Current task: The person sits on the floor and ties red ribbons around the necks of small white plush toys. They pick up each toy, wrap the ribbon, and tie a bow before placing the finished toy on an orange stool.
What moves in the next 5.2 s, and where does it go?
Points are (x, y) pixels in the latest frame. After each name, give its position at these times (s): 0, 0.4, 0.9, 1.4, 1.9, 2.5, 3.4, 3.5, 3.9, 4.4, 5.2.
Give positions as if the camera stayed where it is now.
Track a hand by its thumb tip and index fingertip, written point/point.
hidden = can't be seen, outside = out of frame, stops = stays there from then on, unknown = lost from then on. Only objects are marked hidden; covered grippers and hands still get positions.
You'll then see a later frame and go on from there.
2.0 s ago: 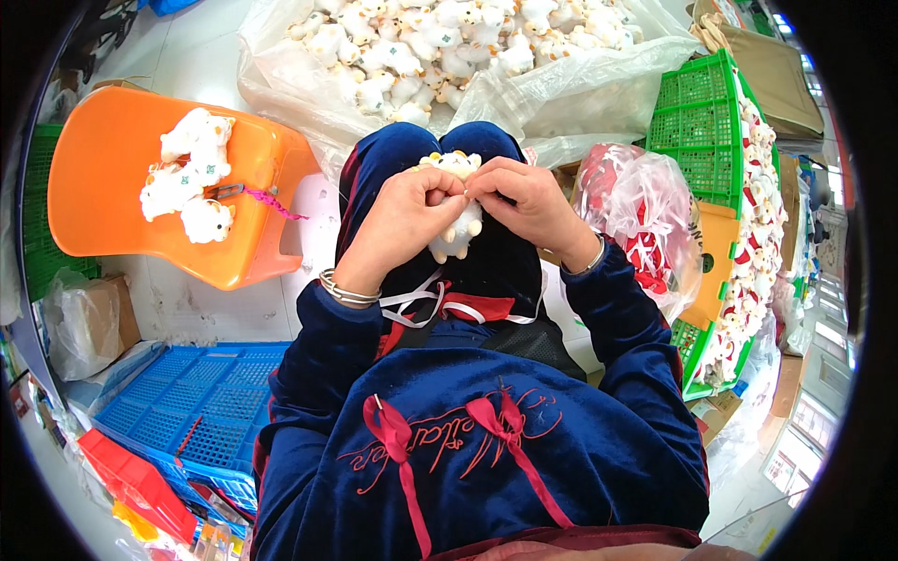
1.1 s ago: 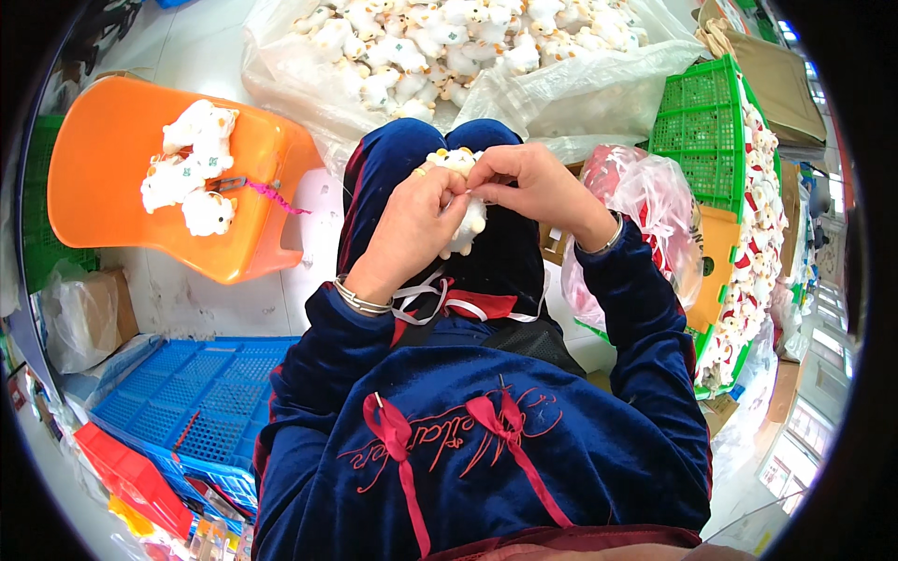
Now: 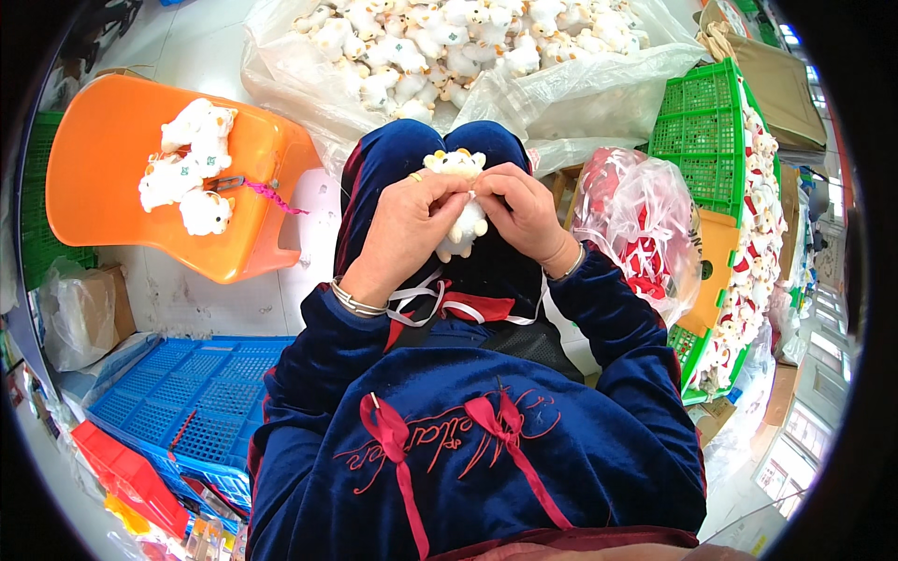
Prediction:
left hand: (463, 199)/(466, 185) (461, 196)/(460, 187) (458, 196)/(461, 187) (456, 202)/(456, 191) (447, 203)/(443, 199) (451, 199)/(445, 199) (448, 179)/(442, 189) (447, 184)/(444, 193) stops

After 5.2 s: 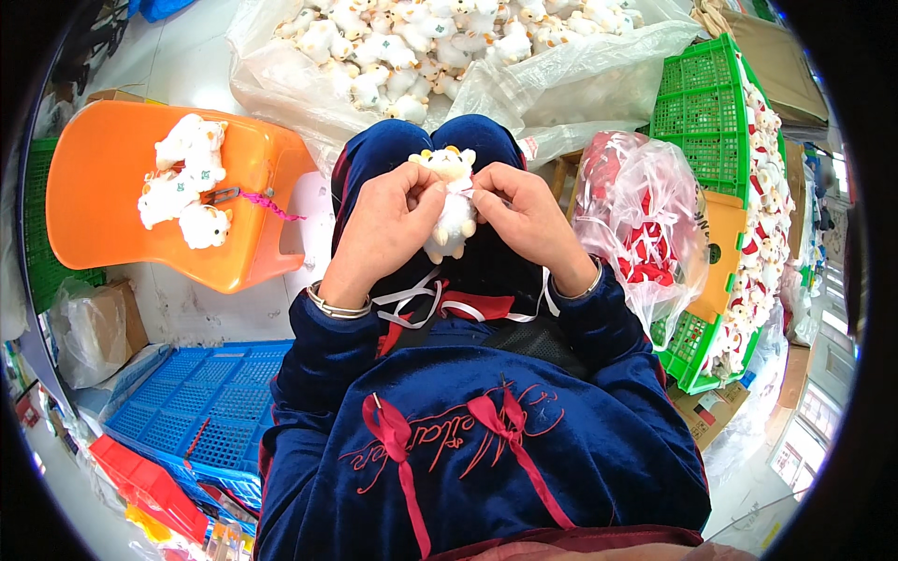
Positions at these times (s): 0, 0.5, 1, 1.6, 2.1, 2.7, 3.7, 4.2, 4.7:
right hand: (474, 195)/(475, 200) (471, 196)/(477, 199) (470, 193)/(473, 198) (480, 186)/(477, 184) (466, 199)/(467, 188) (485, 175)/(478, 175) (480, 210)/(476, 197) (474, 176)/(465, 186) (459, 197)/(457, 193)

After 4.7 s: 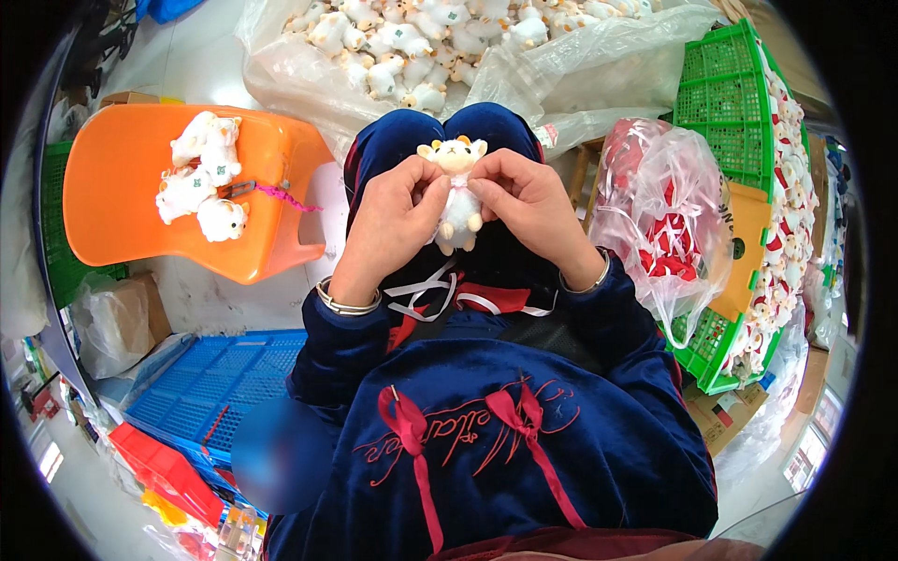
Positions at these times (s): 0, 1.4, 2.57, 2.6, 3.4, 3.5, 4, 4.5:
left hand: (446, 182)/(439, 186) (446, 181)/(435, 187) (437, 187)/(441, 202) (439, 189)/(442, 202) (432, 198)/(438, 212) (428, 195)/(437, 213) (437, 203)/(441, 209) (422, 198)/(428, 205)
right hand: (473, 187)/(471, 183) (477, 194)/(476, 182) (460, 184)/(468, 187) (458, 184)/(468, 186) (464, 180)/(471, 189) (464, 180)/(467, 191) (463, 187)/(467, 192) (493, 164)/(481, 189)

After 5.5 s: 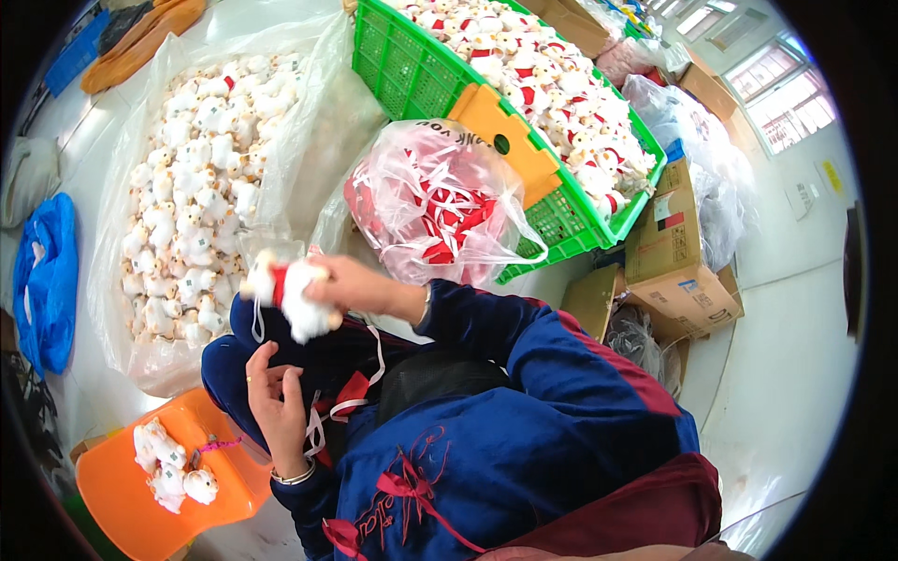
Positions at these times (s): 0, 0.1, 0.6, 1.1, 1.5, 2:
white plush toy: (293, 293) (342, 208) hidden hidden hidden hidden
red bib with white ribbon ties: (279, 285) (340, 194) hidden hidden hidden hidden
white plush toy: (201, 485) (201, 485) (201, 485) (201, 485) (204, 477) (218, 469)
red bib with white ribbon ties: (352, 393) (352, 393) (352, 393) (352, 393) (323, 384) (306, 314)
left hand: (289, 374)/(272, 345) (276, 383)/(263, 359) (258, 386)/(262, 378) (203, 452)/(205, 444) (212, 475)/(189, 487) (235, 483)/(205, 478)
right hand: (304, 291)/(296, 286) (360, 215)/(343, 207) (365, 261)/(357, 259) (352, 375)/(338, 368) (334, 354)/(330, 350) (313, 273)/(298, 272)

